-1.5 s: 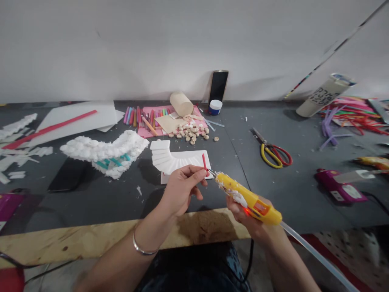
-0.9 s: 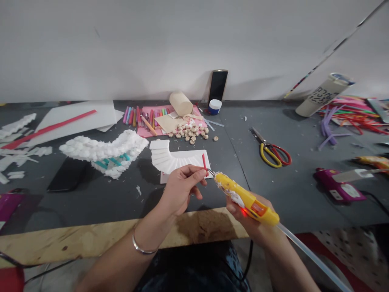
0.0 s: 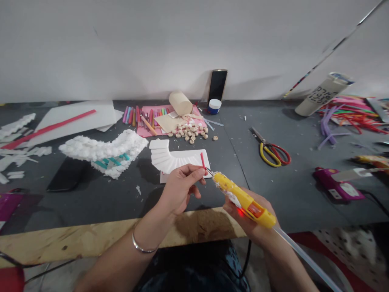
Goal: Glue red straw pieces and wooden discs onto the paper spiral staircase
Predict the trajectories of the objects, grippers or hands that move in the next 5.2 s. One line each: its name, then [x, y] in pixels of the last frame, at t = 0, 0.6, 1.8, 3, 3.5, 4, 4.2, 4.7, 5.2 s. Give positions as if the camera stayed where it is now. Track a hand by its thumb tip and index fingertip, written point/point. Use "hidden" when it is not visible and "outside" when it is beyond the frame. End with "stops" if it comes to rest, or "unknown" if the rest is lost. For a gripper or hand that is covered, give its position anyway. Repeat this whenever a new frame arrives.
yellow hot glue gun: [244, 201] [253, 199] [254, 159] [247, 164] stops
short red straw piece: [202, 161] [202, 161] [202, 161] [225, 183] [226, 184] [223, 182] [214, 185] [188, 185] [194, 179]
left hand: [209, 169]/[205, 173] [209, 168]/[204, 172] [211, 168]/[206, 176] [214, 184]/[215, 182] [214, 184]/[218, 183] [219, 190]/[218, 184] [184, 192]/[184, 187] [170, 200]/[171, 185] [172, 199]/[174, 185]
right hand: [225, 203]/[230, 209] [230, 198]/[235, 204] [247, 170]/[255, 164] [221, 182]/[219, 182] [222, 184]/[221, 185] [223, 184]/[223, 183] [214, 188]/[213, 187] [187, 190]/[186, 188] [193, 184]/[191, 183]

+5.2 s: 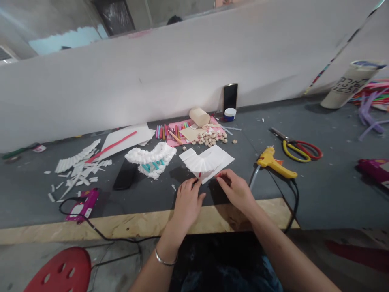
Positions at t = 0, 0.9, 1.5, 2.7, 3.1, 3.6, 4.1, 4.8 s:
short red straw piece: [219, 174] [213, 174] [212, 174] stops
right hand: [219, 178]/[217, 178] [212, 175]/[210, 176] stops

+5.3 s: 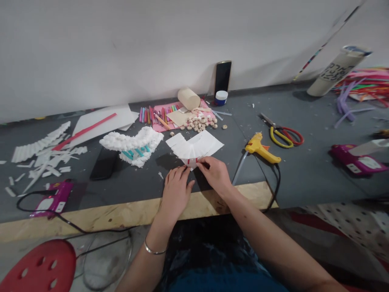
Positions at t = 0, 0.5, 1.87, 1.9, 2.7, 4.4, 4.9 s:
scissors with red and yellow handles: [280, 131] [280, 131] [280, 131] [280, 131] [280, 131] hidden [269, 180]
short red straw piece: [197, 161] [197, 160] [198, 159] [198, 159] [198, 161] [215, 167] [220, 167]
left hand: [192, 180]/[192, 168] [192, 180]/[191, 168] [204, 158]/[198, 164] [204, 158]/[198, 164] [203, 158]/[198, 166] [217, 167]/[216, 169] [222, 167]/[222, 169]

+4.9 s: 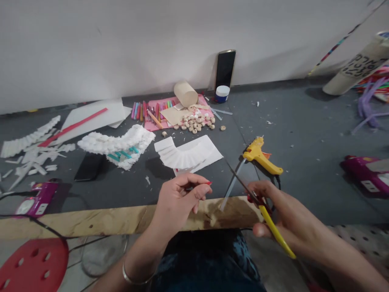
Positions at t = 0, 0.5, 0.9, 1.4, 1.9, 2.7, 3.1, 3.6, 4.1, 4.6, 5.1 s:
scissors with red and yellow handles: [261, 207] [259, 214] [264, 216] [283, 214] [287, 190] [293, 162] stops
short red straw piece: [206, 184] [210, 187] [216, 188] [228, 189] [180, 179] [176, 172] stops
left hand: [208, 185]/[208, 186] [213, 189]/[211, 189] [220, 190]/[218, 191] [232, 188]/[228, 191] [184, 181]/[182, 181] [180, 174]/[179, 175] [179, 175]/[179, 176] [177, 176]/[179, 178] [177, 177]/[180, 179] [178, 176]/[181, 179] [179, 174]/[182, 175]
right hand: [244, 224]/[245, 197] [248, 230]/[244, 204] [250, 227]/[248, 206] [265, 217]/[267, 201] unknown

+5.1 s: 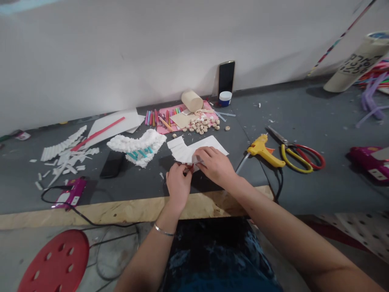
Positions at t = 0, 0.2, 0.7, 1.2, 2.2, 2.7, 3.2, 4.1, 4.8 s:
scissors with red and yellow handles: [293, 151] [293, 151] [293, 151] [293, 151] [293, 151] [288, 148] [300, 183] [236, 211] [237, 213]
short red straw piece: [189, 166] [189, 166] [190, 167] [190, 167] [188, 177] [203, 177] [214, 189] [199, 190] [198, 194]
left hand: [190, 169]/[192, 170] [190, 168]/[192, 169] [190, 167]/[192, 170] [190, 169]/[192, 170] [191, 179]/[191, 182] [202, 182]/[205, 184] [212, 195]/[211, 202] [202, 191]/[204, 193] [207, 197]/[206, 200]
right hand: [200, 162]/[195, 157] [200, 161]/[195, 157] [200, 162]/[195, 157] [200, 162]/[195, 157] [207, 164]/[200, 154] [293, 150]/[298, 153] [271, 183]/[268, 172] [222, 231]/[228, 202] [223, 226]/[230, 206]

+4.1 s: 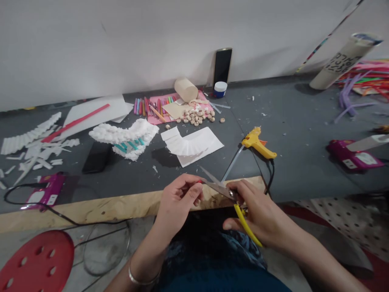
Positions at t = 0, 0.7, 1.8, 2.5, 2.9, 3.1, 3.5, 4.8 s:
scissors with red and yellow handles: [236, 202] [236, 204] [241, 207] [285, 136] [274, 134] [274, 136] [281, 137] [281, 137]
short red straw piece: [198, 183] [197, 187] [199, 187] [187, 170] [182, 162] [182, 161] stops
left hand: [201, 184]/[203, 185] [207, 190]/[205, 193] [208, 190]/[208, 199] [189, 172]/[192, 172] [185, 163]/[187, 162] [185, 164]/[187, 163] [184, 165]/[187, 164] [184, 162]/[186, 162]
right hand: [220, 222]/[226, 194] [222, 217]/[227, 197] [228, 225]/[230, 202] [277, 144]/[284, 133] [272, 138]/[276, 132] [271, 134]/[276, 127] [203, 155]/[195, 146] [195, 154]/[190, 149]

